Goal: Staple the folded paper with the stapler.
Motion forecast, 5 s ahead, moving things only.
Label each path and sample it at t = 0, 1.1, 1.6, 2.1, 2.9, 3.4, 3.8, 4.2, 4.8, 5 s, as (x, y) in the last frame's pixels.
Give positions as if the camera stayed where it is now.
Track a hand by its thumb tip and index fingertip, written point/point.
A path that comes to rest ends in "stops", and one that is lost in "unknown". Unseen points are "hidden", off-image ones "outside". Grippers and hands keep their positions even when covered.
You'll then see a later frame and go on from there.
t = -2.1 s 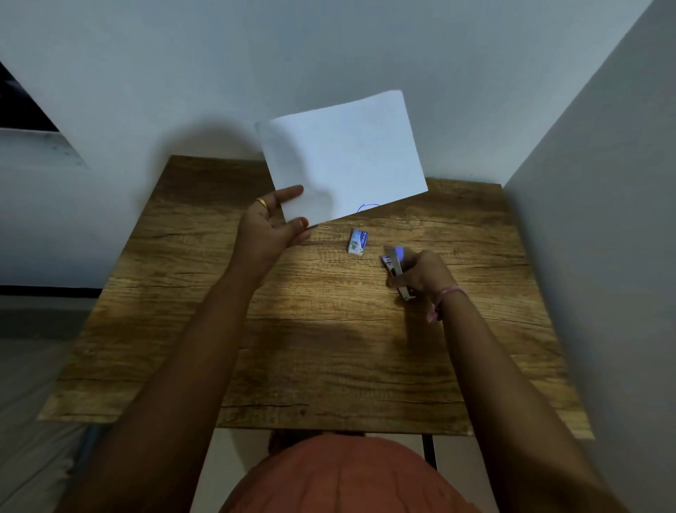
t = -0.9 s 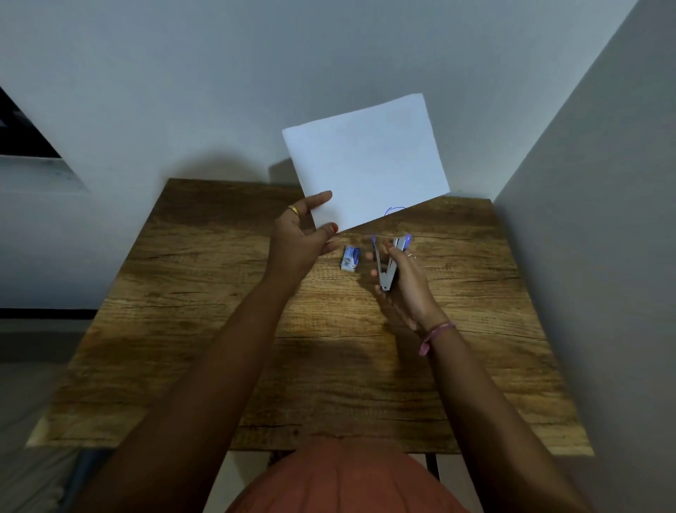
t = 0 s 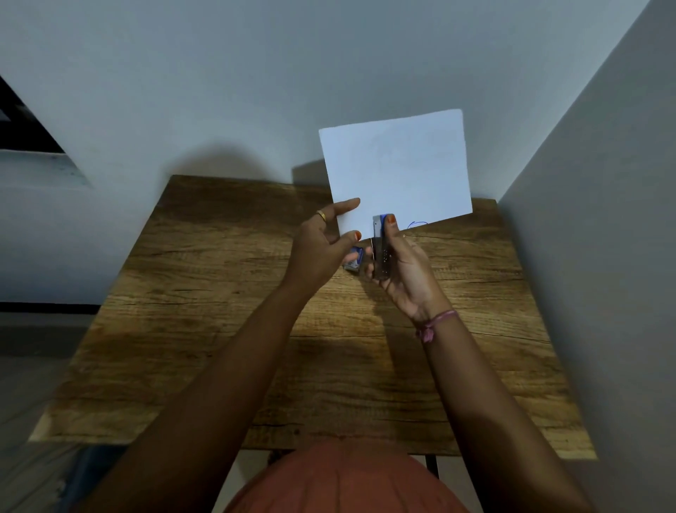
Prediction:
white folded paper: (397, 172) (402, 169) (399, 162) (394, 149) (400, 151) (392, 145) (390, 161) (373, 165) (356, 188) (353, 197)
silver and blue stapler: (381, 246) (371, 247) (365, 241) (387, 233) (392, 232) (386, 228) (381, 236) (378, 242) (407, 279) (405, 279)
left hand: (356, 235)/(356, 201) (382, 236)/(368, 209) (376, 222)/(371, 211) (352, 200)/(358, 198) (389, 241)/(378, 217) (403, 207)/(386, 191) (393, 211)/(379, 200) (349, 214)/(366, 218) (318, 208)/(320, 207) (318, 212)/(319, 209)
right hand: (387, 220)/(369, 232) (370, 229)/(363, 234) (358, 223)/(352, 223) (386, 207)/(377, 218) (394, 205)/(368, 213) (382, 208)/(372, 207) (373, 213)/(367, 220) (370, 220)/(375, 230) (391, 269)/(405, 271) (386, 272)/(406, 271)

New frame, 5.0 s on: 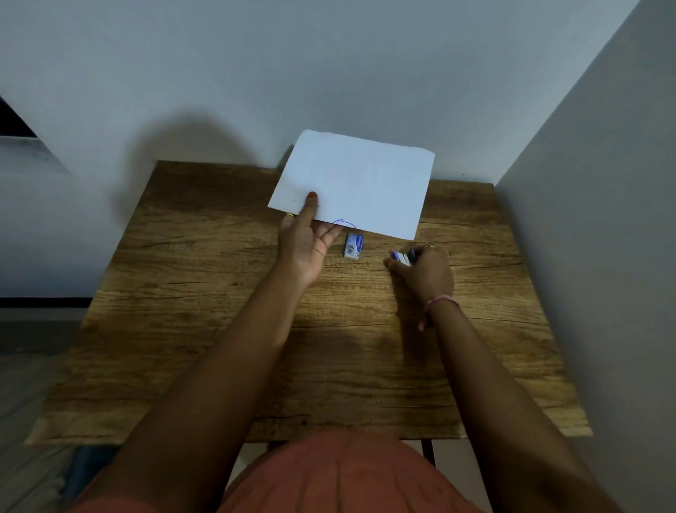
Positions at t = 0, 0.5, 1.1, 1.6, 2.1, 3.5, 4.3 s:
white folded paper: (355, 183) (371, 225) (390, 212) (397, 218) (402, 220) (423, 253) (417, 253)
silver and blue stapler: (407, 267) (412, 271) (421, 278) stops
left hand: (319, 199)/(319, 196) (335, 200)/(335, 200) (340, 211)/(343, 206) (346, 194)/(362, 197) (367, 203)/(363, 200) (388, 235)/(405, 206) (382, 241)/(400, 207)
right hand: (387, 260)/(407, 257) (424, 187)/(402, 214) (417, 219)/(410, 208) (429, 216)/(419, 209) (438, 211)/(425, 204) (408, 209)/(397, 204) (399, 195)/(397, 211)

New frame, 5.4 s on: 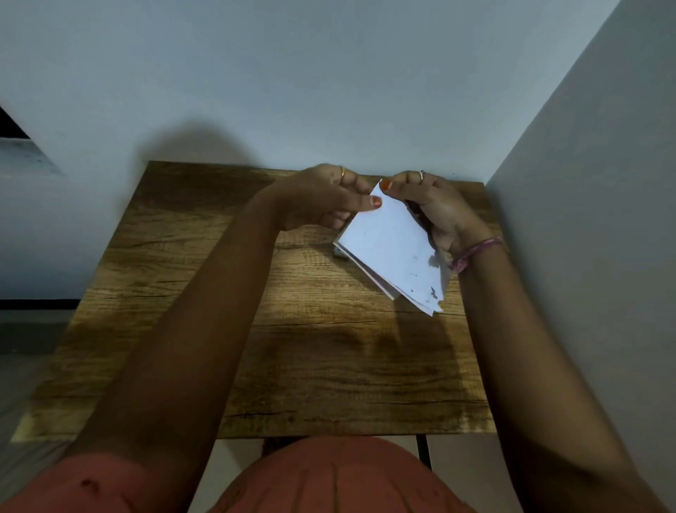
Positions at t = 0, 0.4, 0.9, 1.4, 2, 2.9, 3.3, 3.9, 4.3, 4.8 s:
white folded paper: (394, 248) (389, 252) (363, 239) (361, 239) (379, 196) (357, 180) (373, 154) (381, 131) (390, 133) (393, 130)
silver and blue stapler: (404, 273) (404, 273) (404, 273) (404, 273) (404, 273) (396, 263) (411, 231) (409, 217) stops
left hand: (378, 206)/(377, 205) (378, 182)/(373, 188) (344, 163)/(344, 175) (355, 165)/(360, 171) (356, 160)/(337, 135) (351, 220)/(350, 187) (368, 202)/(365, 165) (376, 187)/(376, 147) (382, 191)/(385, 146) (388, 181)/(332, 114)
right hand: (381, 189)/(385, 196) (378, 191)/(374, 196) (388, 212)/(385, 223) (400, 247)/(402, 253) (410, 222)/(408, 223) (383, 262)/(395, 256) (416, 222)/(395, 220) (417, 190)/(389, 201) (412, 186)/(388, 200) (408, 187)/(395, 206)

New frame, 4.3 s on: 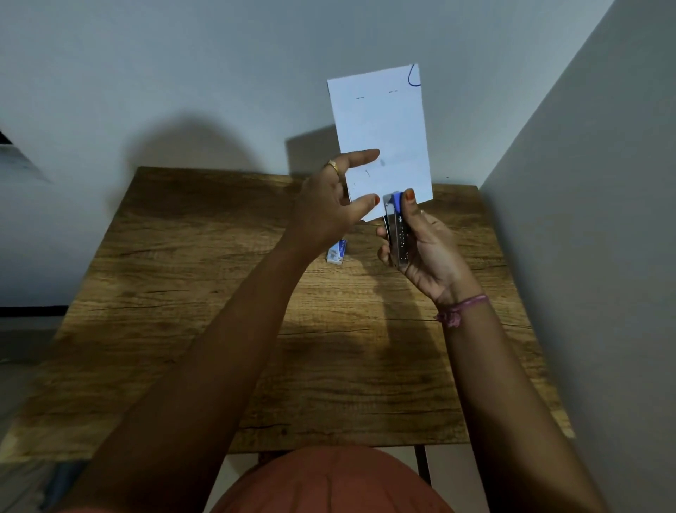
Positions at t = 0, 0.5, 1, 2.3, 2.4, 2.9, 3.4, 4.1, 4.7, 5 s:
white folded paper: (381, 141) (385, 138) (377, 132) (376, 131) (376, 128) (370, 119) (368, 123) (359, 135) (319, 163) (286, 206)
silver and blue stapler: (397, 228) (395, 231) (386, 230) (410, 222) (409, 221) (401, 217) (395, 219) (400, 217) (402, 243) (388, 250)
left hand: (374, 199)/(377, 155) (380, 191)/(322, 122) (402, 208)/(392, 189) (366, 170)/(366, 169) (370, 166)/(373, 164) (417, 200)/(390, 176) (409, 193)/(386, 180) (338, 176)/(335, 168) (297, 195)/(287, 184) (267, 227)/(254, 215)
right hand: (404, 196)/(381, 209) (400, 196)/(387, 216) (384, 201)/(368, 205) (419, 184)/(400, 199) (418, 183)/(397, 198) (404, 189)/(387, 194) (393, 186)/(385, 197) (405, 177)/(388, 193) (393, 251)/(390, 238) (381, 257)/(393, 246)

